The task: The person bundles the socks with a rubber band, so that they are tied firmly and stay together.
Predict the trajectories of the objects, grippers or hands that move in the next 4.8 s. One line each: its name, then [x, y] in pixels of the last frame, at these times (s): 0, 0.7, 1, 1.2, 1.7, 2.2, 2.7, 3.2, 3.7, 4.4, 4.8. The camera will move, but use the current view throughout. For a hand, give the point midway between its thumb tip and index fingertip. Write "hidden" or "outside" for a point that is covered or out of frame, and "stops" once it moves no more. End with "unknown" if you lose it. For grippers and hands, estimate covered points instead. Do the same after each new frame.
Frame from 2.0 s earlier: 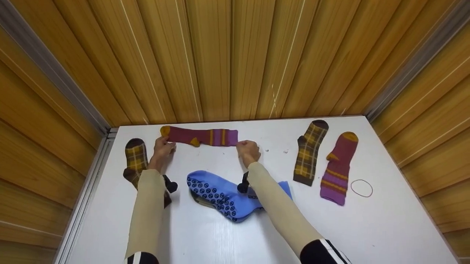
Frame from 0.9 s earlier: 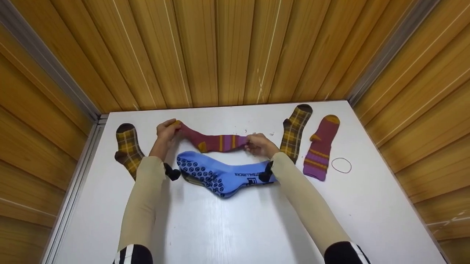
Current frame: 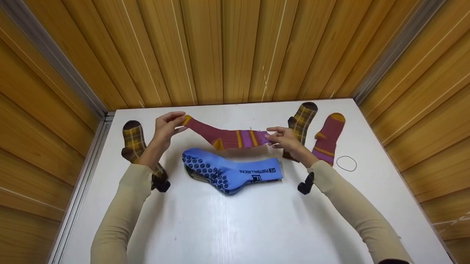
maroon sock with purple and yellow stripes: [225, 138] [233, 169] [233, 169] [234, 170] [234, 169] [235, 168] [235, 168] [236, 168] [235, 168] [236, 171] [235, 172]
left hand: [189, 118] [195, 155] [197, 156] [200, 155] [205, 159] [200, 153] [199, 153] [197, 151] [198, 156] [224, 176] [225, 179]
right hand: [270, 136] [280, 168] stops

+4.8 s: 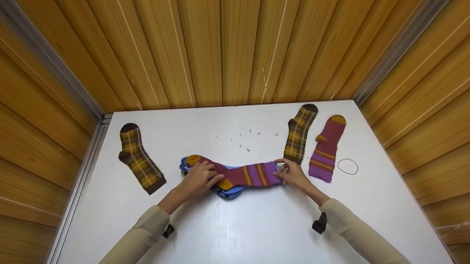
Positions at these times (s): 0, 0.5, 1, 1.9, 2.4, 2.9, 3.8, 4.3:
maroon sock with purple and yellow stripes: [327, 147] [327, 147] [327, 147] [328, 147] [318, 160] [318, 169] [323, 182] [323, 182]
left hand: [224, 184] [219, 177] [230, 158] [313, 175] [315, 199] [320, 164] [318, 165] [314, 162]
right hand: [278, 170] [278, 171] [299, 170] [333, 174] [329, 183] [335, 202] [365, 203] [364, 195]

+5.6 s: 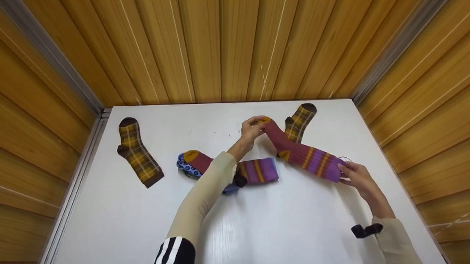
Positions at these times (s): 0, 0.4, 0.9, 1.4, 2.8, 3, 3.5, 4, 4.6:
maroon sock with purple and yellow stripes: [296, 153] [275, 145] [244, 150] [221, 162] [221, 168] [222, 168] [223, 169] [213, 161] [213, 161]
left hand: [270, 124] [243, 122] [211, 127] [186, 148] [185, 153] [187, 152] [188, 153] [148, 156] [156, 154]
right hand: [341, 169] [319, 157] [294, 156] [274, 163] [276, 172] [276, 170] [277, 171] [273, 165] [255, 152]

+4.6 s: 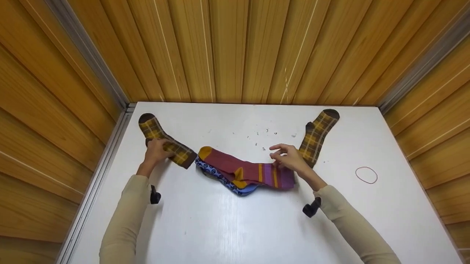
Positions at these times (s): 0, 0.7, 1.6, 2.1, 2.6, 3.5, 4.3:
brown and yellow plaid sock: [163, 142] [167, 145] [174, 142] [193, 124] [227, 135] [246, 169] [247, 170]
left hand: [176, 150] [151, 136] [144, 130] [160, 114] [187, 123] [209, 154] [216, 163]
right hand: [273, 155] [217, 146] [214, 140] [236, 119] [273, 126] [290, 170] [292, 173]

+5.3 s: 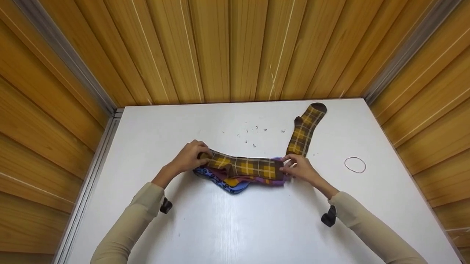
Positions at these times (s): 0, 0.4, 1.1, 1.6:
left hand: [214, 160] [220, 146] [270, 133] [299, 140]
right hand: [285, 168] [299, 164] [309, 156] [308, 155]

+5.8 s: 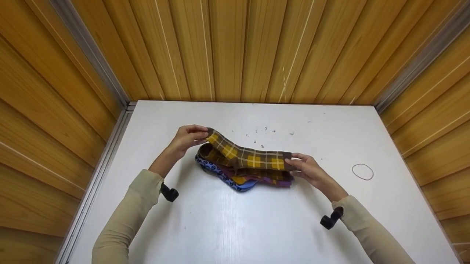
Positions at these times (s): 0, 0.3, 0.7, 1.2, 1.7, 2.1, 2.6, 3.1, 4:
brown and yellow plaid sock: [244, 156] [241, 162] [240, 162] [240, 164] [241, 164] [243, 164] [243, 169] [243, 175] [243, 175]
left hand: [212, 135] [208, 146] [205, 158] [203, 162] [210, 148] [255, 153] [266, 172] [265, 179] [270, 171]
right hand: [290, 161] [287, 167] [286, 170] [285, 170] [287, 172] [293, 163] [285, 172] [282, 175] [285, 155]

